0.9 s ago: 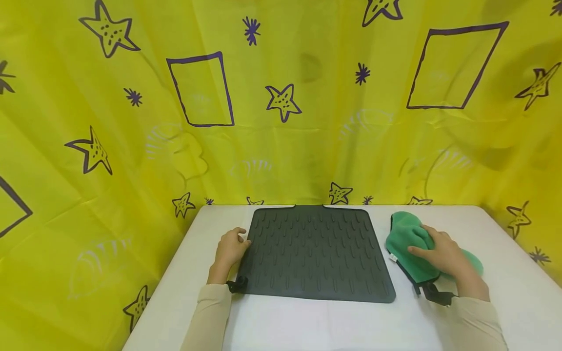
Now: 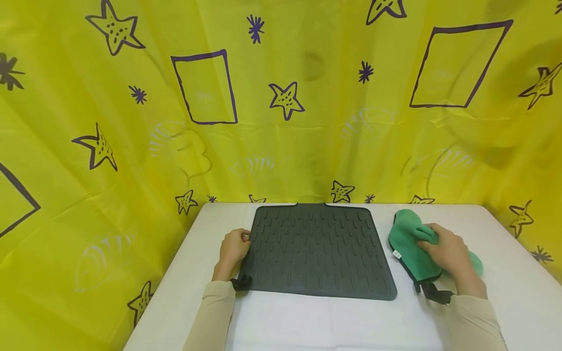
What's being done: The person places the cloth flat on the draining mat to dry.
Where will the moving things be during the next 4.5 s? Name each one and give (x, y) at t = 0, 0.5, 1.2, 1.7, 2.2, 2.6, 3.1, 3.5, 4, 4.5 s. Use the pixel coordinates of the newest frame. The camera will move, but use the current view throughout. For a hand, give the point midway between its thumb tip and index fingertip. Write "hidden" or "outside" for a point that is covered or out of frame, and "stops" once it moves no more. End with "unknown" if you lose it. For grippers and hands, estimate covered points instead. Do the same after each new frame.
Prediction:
green cloth with black trim: (423, 247) (418, 239) (406, 230) (384, 229) (363, 228) (349, 228) (338, 227) (328, 231) (319, 238) (318, 240)
right hand: (426, 236) (428, 227) (419, 215) (396, 215) (374, 216) (360, 216) (348, 210) (335, 213) (321, 220) (315, 229)

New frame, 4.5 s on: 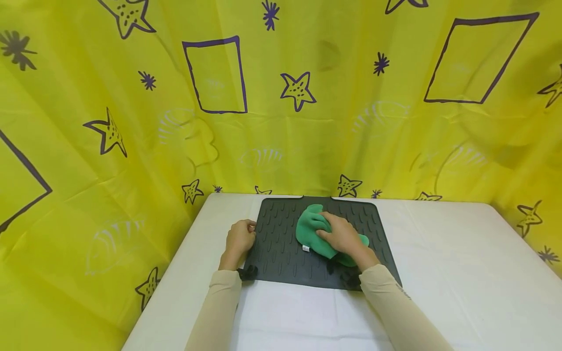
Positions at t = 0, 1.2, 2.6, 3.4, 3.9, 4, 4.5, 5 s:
left hand: (258, 229) (295, 227) (321, 244) (288, 226) (278, 233) (280, 236) (288, 246) (299, 246)
right hand: (322, 223) (368, 232) (374, 230) (387, 222) (388, 223) (387, 223) (385, 244) (374, 243)

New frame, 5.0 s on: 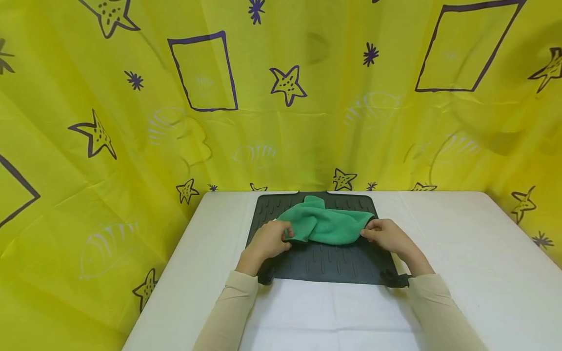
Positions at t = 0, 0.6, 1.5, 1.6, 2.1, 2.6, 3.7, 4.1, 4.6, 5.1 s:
green cloth with black trim: (324, 222) (321, 222) (321, 223) (321, 223) (321, 224) (323, 229) (321, 237) (321, 237) (318, 240) (319, 241)
left hand: (294, 242) (292, 245) (274, 237) (273, 239) (270, 242) (271, 242) (272, 242) (270, 244) (266, 252) (275, 241)
right hand: (369, 236) (363, 234) (370, 230) (368, 237) (368, 242) (377, 239) (377, 249) (378, 247) (379, 248) (374, 235)

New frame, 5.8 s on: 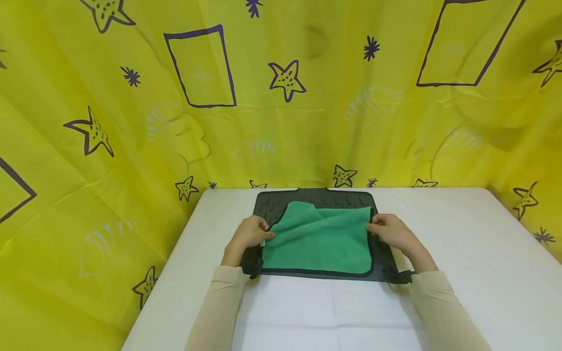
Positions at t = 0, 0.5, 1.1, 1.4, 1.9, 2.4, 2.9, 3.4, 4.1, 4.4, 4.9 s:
left hand: (274, 236) (273, 240) (278, 220) (284, 215) (291, 213) (284, 200) (279, 208) (279, 201) (277, 202) (275, 202) (276, 208)
right hand: (374, 231) (378, 240) (378, 220) (376, 215) (372, 217) (371, 200) (367, 213) (368, 212) (364, 207) (363, 210) (364, 218)

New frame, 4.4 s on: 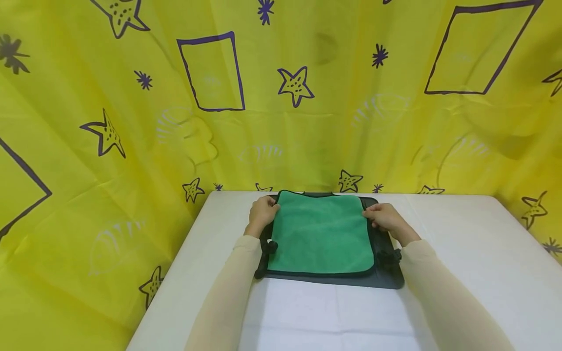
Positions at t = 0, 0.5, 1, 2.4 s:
left hand: (281, 205) (282, 211) (279, 225) (276, 231)
right hand: (369, 215) (370, 223) (370, 234) (378, 253)

